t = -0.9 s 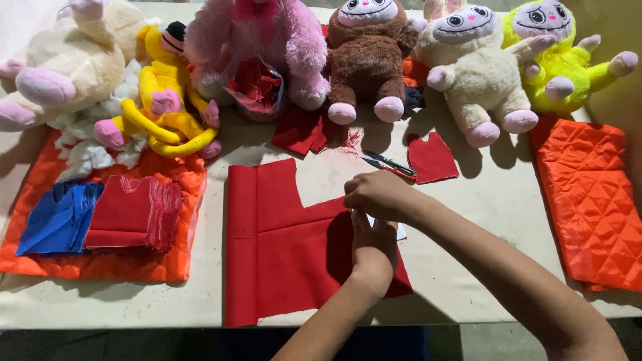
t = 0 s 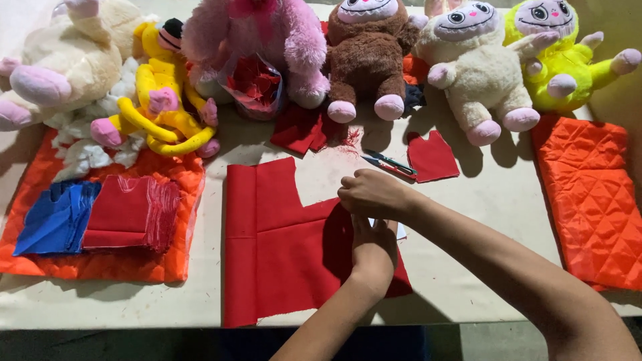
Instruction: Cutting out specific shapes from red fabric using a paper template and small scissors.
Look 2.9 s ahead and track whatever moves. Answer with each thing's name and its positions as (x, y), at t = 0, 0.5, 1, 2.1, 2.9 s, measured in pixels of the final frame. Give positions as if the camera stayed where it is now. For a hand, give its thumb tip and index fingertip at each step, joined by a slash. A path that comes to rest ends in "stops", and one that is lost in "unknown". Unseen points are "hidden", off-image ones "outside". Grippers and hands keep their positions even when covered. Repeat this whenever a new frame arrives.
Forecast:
small pale yellow marking chalk: hidden hidden (402, 215) hidden (397, 237)
left hand: (385, 242)/(389, 212) (385, 240)/(390, 214) (378, 227)/(389, 209) (359, 231)/(380, 219) (362, 230)/(385, 212)
right hand: (355, 201)/(355, 204) (361, 189)/(357, 189) (411, 221)/(403, 215) (409, 245)/(397, 242) (406, 244)/(404, 252)

